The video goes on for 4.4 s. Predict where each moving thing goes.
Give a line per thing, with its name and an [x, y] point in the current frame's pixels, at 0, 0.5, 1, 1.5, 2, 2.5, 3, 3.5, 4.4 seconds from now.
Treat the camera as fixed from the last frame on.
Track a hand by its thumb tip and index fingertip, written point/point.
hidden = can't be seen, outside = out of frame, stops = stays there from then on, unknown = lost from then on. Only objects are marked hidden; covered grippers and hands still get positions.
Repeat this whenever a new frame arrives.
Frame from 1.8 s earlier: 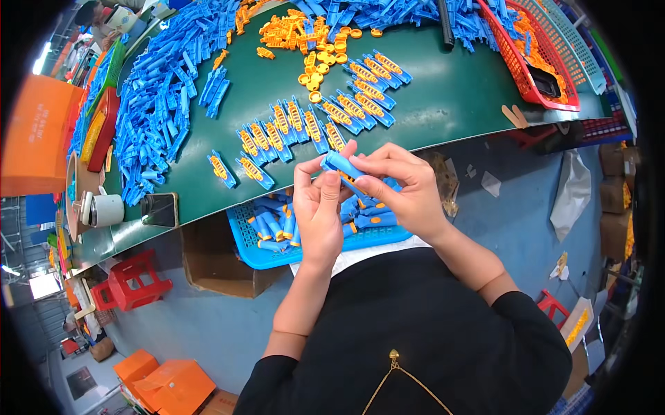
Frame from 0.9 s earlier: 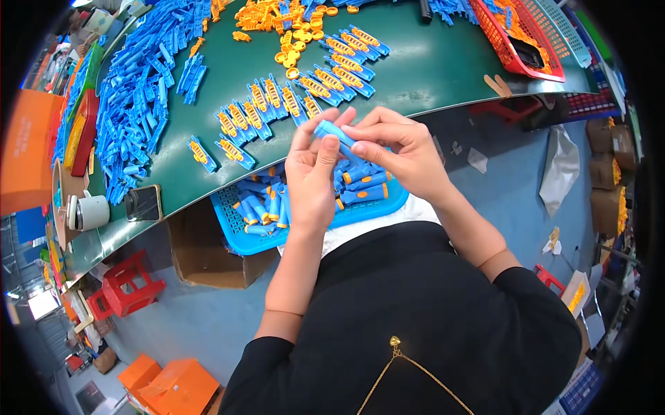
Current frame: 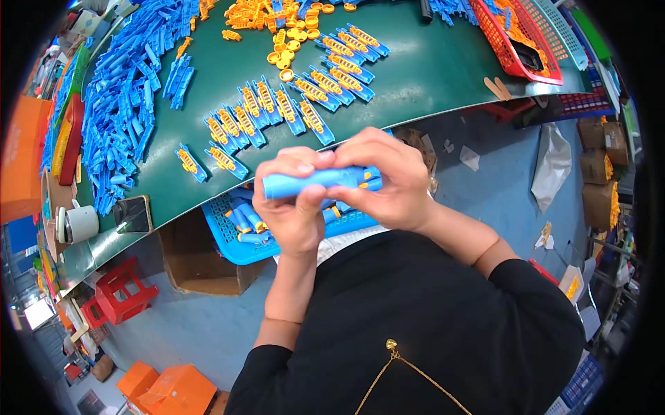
blue handle half with orange insert: [320, 189] [313, 179] [312, 171] [325, 178] [332, 186] [323, 183] [324, 188] [264, 163] hidden
blue handle cover shell: [317, 181] [309, 174] [309, 164] [317, 176] [326, 184] [316, 181] [319, 189] [263, 157] hidden
round yellow end cap: [284, 64] [284, 64] [284, 64] [284, 64] [284, 64] [284, 64] [284, 64] [280, 59] [292, 146]
left hand: [321, 195]/[300, 170] [334, 187]/[302, 169] [302, 183]/[289, 156] [339, 187]/[311, 183] [317, 186]/[352, 188] [314, 189]/[342, 192] [299, 175]/[328, 157] [257, 151]/[251, 149] [305, 155]/[293, 141]
right hand: [333, 194]/[333, 163] [345, 165]/[339, 146] [330, 192]/[328, 154] [354, 153]/[343, 138] [346, 186]/[338, 172] [332, 187]/[327, 177] [331, 195]/[311, 167] [301, 66]/[283, 63] [299, 158]/[279, 141]

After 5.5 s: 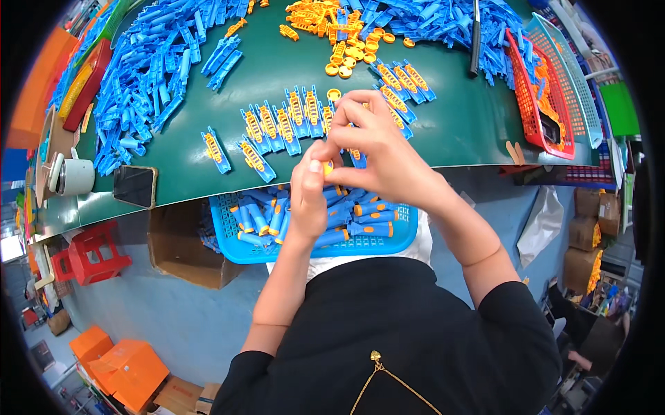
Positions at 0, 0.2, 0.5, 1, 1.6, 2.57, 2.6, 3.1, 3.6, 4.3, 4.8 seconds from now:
blue plastic basket: [314, 221] [314, 221] [314, 221] [317, 212] [299, 213] [190, 236] [191, 242] [164, 238] [308, 221] [343, 202] [346, 207]
bunch of blue and orange handles: [322, 218] [322, 218] [322, 218] [329, 206] [311, 207] [192, 230] [196, 233] hidden hidden hidden hidden
left hand: [314, 161]/[340, 159] [323, 160]/[344, 147] [324, 151]/[331, 167] [343, 242]/[349, 213] [306, 243]/[314, 211] [172, 243]/[151, 236] [177, 240]/[155, 234] [116, 256]/[126, 241] [195, 210]/[223, 177] [239, 207]/[262, 182] [203, 169]/[199, 169]
right hand: [328, 172]/[336, 154] [335, 175]/[331, 156] [353, 200]/[355, 167] [397, 207]/[423, 171] [380, 211]/[374, 180] [271, 190]/[264, 182] [271, 194]/[263, 185] [274, 182]/[266, 171] [405, 209]/[395, 178] [418, 0]/outside [461, 48]/[455, 40]

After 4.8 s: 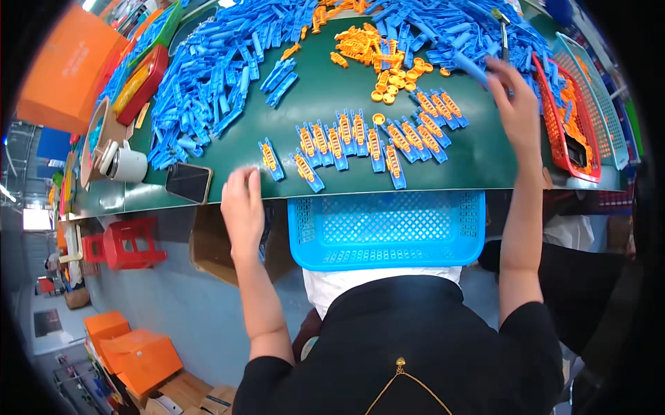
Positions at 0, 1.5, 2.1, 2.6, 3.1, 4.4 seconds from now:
blue handle half with orange insert: [270, 160] [373, 207] [391, 205] [382, 196] [384, 201] [396, 187]
blue handle cover shell: [471, 68] [410, 185] [395, 41] [386, 185] [388, 192] [395, 183]
left hand: [257, 174]/[253, 174] [360, 179]/[376, 174] [369, 186]/[395, 164] [366, 182]/[374, 156] [371, 186]/[379, 160] [395, 193]/[398, 172]
right hand: [490, 76]/[485, 68] [417, 211]/[420, 180] [409, 68]/[407, 42] [400, 208]/[398, 185] [403, 215]/[400, 194] [405, 195]/[408, 178]

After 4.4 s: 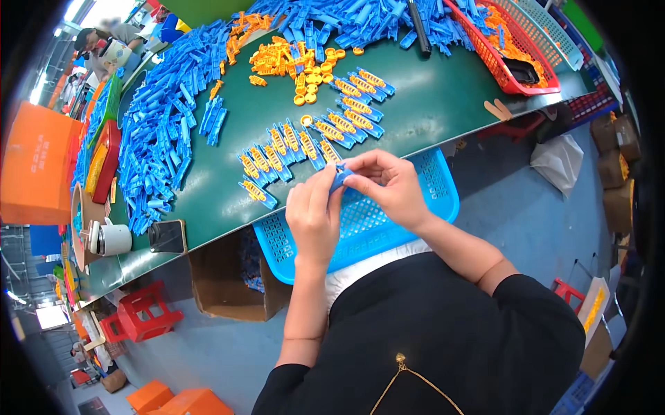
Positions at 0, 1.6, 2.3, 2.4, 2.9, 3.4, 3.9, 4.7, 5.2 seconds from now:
blue handle half with orange insert: [339, 178] [313, 184] hidden hidden hidden hidden hidden hidden hidden
blue handle cover shell: [336, 175] [312, 178] hidden hidden hidden hidden hidden hidden hidden
round yellow end cap: [306, 120] [294, 131] [314, 178] [314, 178] [312, 183] [313, 175] [206, 242] hidden hidden
blue handle half with orange insert: [258, 193] [258, 193] [258, 193] [258, 193] [258, 193] [258, 193] [258, 193] [260, 205] [278, 205]
left hand: [340, 184]/[333, 164] [321, 185]/[305, 177] [324, 188]/[309, 177] [324, 188]/[310, 177] [311, 193]/[318, 174] [309, 179]/[329, 182] [212, 238]/[216, 238] [269, 201]/[257, 195] [266, 194]/[267, 178]
right hand: [349, 182]/[347, 165] [308, 141]/[305, 134] [315, 189]/[303, 167] [315, 190]/[302, 167] [318, 193]/[302, 174] [331, 188]/[312, 176] [325, 89]/[318, 82] [354, 44]/[351, 41] [383, 53]/[379, 39]

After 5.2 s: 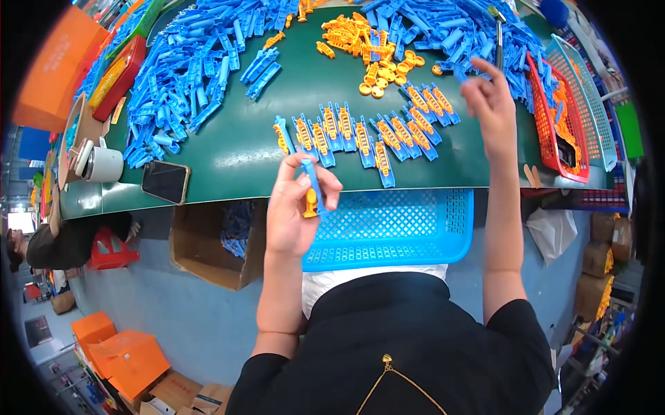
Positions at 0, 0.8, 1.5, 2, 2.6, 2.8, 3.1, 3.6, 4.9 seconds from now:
blue handle half with orange insert: [313, 191] [352, 200] [356, 197] [353, 205] [345, 204] [346, 206] [348, 206] [354, 209] [366, 210]
blue handle cover shell: [461, 77] [481, 147] [360, 190] [354, 197] [343, 198] [342, 201] [345, 201] [350, 202] [361, 204]
left hand: [305, 176]/[310, 158] [344, 180]/[358, 171] [351, 191]/[345, 165] [339, 201]/[327, 181] [361, 208]/[336, 194] [358, 210]/[331, 196] [361, 210]/[336, 192] [353, 218]/[341, 189] [361, 213]/[374, 212]
right hand: [469, 84]/[468, 68] [479, 162]/[484, 143] [377, 211]/[370, 184] [362, 216]/[368, 189] [377, 199]/[378, 181] [374, 203]/[377, 186] [373, 208]/[381, 190] [373, 217]/[375, 188] [374, 216]/[376, 202]

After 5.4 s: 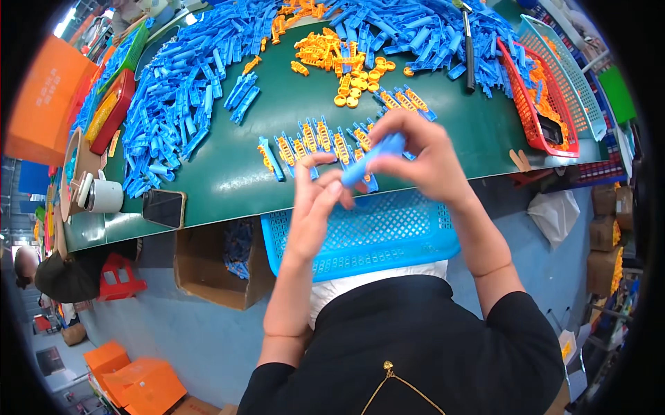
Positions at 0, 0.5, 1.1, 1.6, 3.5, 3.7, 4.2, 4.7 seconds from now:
blue handle half with orange insert: [374, 162] [397, 119] [379, 195] [371, 221] [394, 220] [395, 221] [391, 214] hidden
blue handle cover shell: [371, 157] [397, 114] [379, 189] [371, 215] [396, 217] [397, 219] [393, 212] hidden
round yellow end cap: [340, 101] [340, 102] [345, 192] [357, 225] [390, 193] [391, 194] [389, 191] [396, 235]
left hand: [341, 178]/[344, 160] [339, 114]/[334, 100] [350, 208]/[335, 181] [363, 242]/[353, 213] [385, 204]/[404, 205] [385, 202]/[400, 204] [380, 194]/[395, 196] [392, 245]/[398, 222]
right hand: [376, 162]/[373, 139] [400, 123]/[395, 109] [384, 185]/[377, 179] [376, 221]/[353, 215] [396, 213]/[382, 213] [395, 211]/[382, 212] [391, 203]/[381, 212] [393, 245]/[387, 213]

